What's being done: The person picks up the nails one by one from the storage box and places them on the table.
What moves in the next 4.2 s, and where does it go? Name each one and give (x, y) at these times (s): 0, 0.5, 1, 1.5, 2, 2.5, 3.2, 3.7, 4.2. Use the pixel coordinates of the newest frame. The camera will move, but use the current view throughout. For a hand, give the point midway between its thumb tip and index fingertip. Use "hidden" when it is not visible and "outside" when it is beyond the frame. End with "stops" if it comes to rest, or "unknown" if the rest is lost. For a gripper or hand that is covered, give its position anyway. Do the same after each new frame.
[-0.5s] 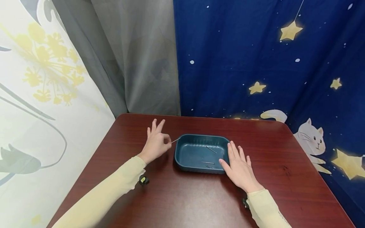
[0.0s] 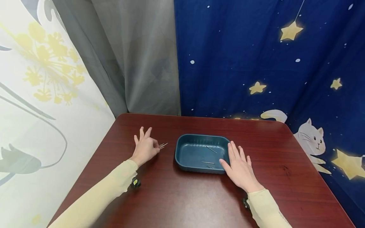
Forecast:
left hand: (154, 151) (153, 155) (153, 155) (163, 146) (194, 152) (207, 161) (206, 163) (208, 160) (207, 155)

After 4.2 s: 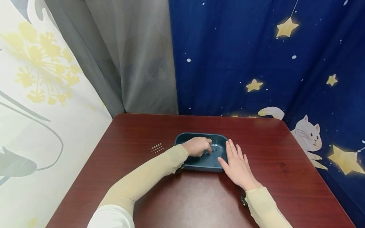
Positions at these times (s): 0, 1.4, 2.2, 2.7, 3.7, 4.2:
thin silver nail: hidden (207, 155) (197, 142) (178, 137) (162, 150) (159, 152)
left hand: (205, 153) (202, 154) (188, 143) (169, 140) (154, 155) (158, 147)

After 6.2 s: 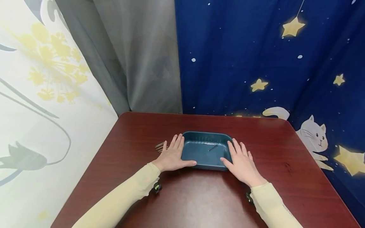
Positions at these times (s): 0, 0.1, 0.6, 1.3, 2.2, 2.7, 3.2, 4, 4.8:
thin silver nail: (213, 148) (213, 148) (213, 148) hidden (212, 146) (212, 146) (212, 143) (216, 140) (232, 140)
right hand: (221, 151) (219, 151) (216, 165) (205, 162) (216, 148) (215, 148) (214, 148) (220, 145) (235, 144)

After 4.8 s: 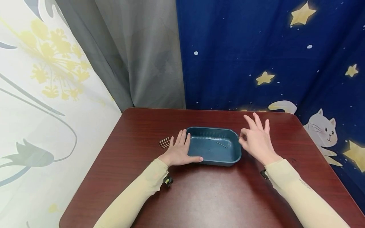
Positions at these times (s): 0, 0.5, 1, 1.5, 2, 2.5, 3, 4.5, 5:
thin silver nail: (236, 135) (245, 140) (247, 148) (248, 151) stops
right hand: (239, 139) (249, 147) (250, 154) (251, 156) (251, 153) (248, 142) (229, 138) (223, 147) (222, 148)

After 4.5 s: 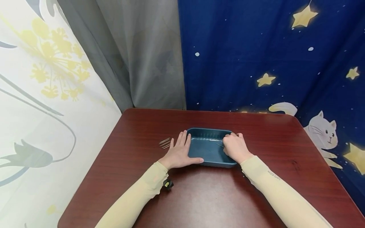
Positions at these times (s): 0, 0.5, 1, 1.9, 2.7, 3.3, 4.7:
thin silver nail: (220, 144) (220, 145) (223, 142) (236, 138) (247, 141) (251, 146) (252, 151)
right hand: (224, 149) (223, 149) (226, 147) (240, 144) (251, 147) (255, 153) (256, 156)

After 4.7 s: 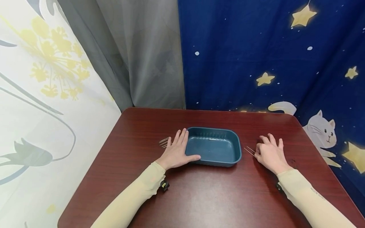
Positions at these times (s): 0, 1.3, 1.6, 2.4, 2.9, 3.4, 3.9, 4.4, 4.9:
thin silver nail: (214, 139) (214, 139) (214, 139) hidden hidden (217, 139) (217, 142) (217, 146) (225, 140)
right hand: (256, 155) (225, 135) (214, 139) (210, 145) (214, 146) (220, 148) (221, 149) (217, 146) (228, 144)

